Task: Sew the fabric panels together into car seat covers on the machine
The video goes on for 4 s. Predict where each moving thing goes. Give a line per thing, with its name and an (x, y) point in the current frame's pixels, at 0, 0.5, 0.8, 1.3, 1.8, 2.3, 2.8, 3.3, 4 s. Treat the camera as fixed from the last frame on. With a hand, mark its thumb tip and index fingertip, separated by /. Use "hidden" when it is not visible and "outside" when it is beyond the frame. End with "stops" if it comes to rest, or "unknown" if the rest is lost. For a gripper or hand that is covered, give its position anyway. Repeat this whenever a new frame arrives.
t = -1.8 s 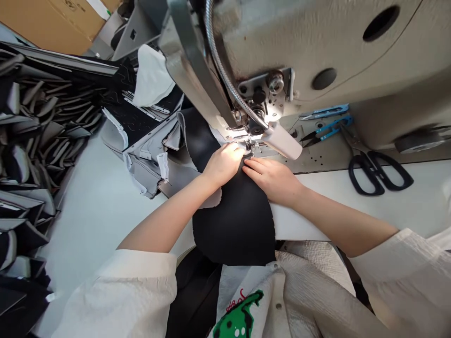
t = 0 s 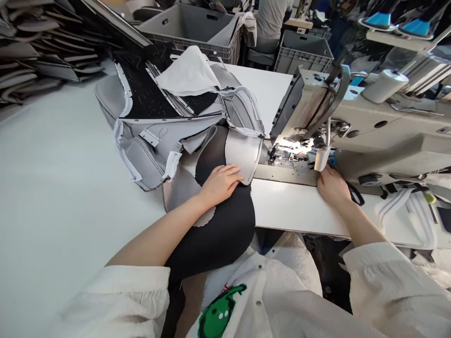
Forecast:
black and gray seat cover: (197, 164) (197, 152) (201, 143) (202, 156) (200, 149) (203, 141) (200, 141) (198, 146) (199, 142)
blue thread snips: (331, 161) (309, 184) (311, 176) (291, 188) (263, 164) (302, 175) (314, 181) hidden hidden
left hand: (238, 180)/(244, 180) (240, 178)/(242, 175) (240, 176)/(245, 173) (255, 177)/(248, 175) (253, 160)/(250, 164) (259, 169)/(255, 172) (267, 181)/(254, 187) (265, 178)/(252, 185) (299, 188)/(294, 168)
right hand: (322, 176)/(317, 166) (310, 200)/(298, 192) (310, 190)/(297, 182) (296, 188)/(286, 187) (264, 168)/(265, 162) (302, 180)/(304, 172) (315, 179)/(316, 167) unknown

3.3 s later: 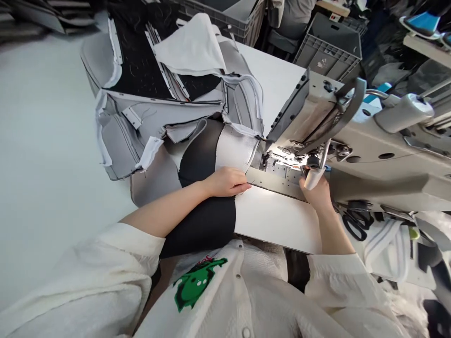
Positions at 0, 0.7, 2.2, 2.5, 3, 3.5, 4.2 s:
blue thread snips: hidden hidden hidden hidden (278, 173) (275, 175) (296, 211)
metal slide plate: (291, 175) (295, 175) hidden hidden hidden hidden (300, 167)
left hand: (250, 186)/(236, 190) (285, 201)/(284, 178) (272, 226)/(282, 207) (272, 226)/(281, 207) (273, 226)/(281, 206) (271, 219)/(278, 213) (323, 223)/(303, 222)

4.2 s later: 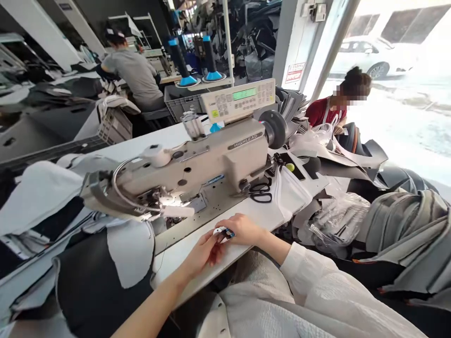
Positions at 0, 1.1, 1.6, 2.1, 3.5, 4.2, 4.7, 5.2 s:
blue thread snips: (224, 232) hidden (242, 215) stops
right hand: (223, 240)/(216, 226) (269, 157)/(274, 160) (286, 140)/(289, 149) (296, 192)/(301, 192) (276, 152)/(275, 155) (272, 154)/(276, 157) (273, 155)/(276, 155) (282, 147)/(276, 152)

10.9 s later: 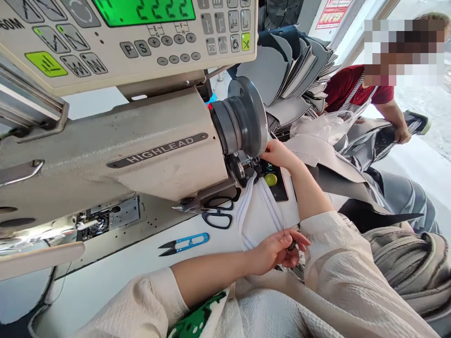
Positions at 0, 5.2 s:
right hand: (259, 157)/(260, 160) (195, 245)/(192, 243)

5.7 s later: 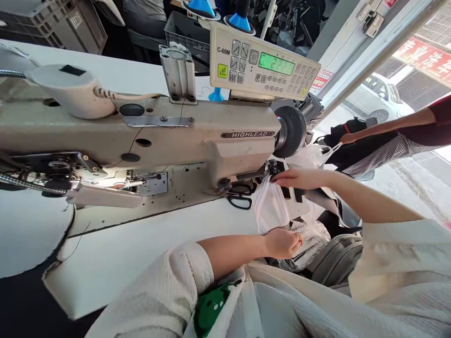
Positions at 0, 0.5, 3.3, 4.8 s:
blue thread snips: (276, 179) hidden (230, 208) (230, 208)

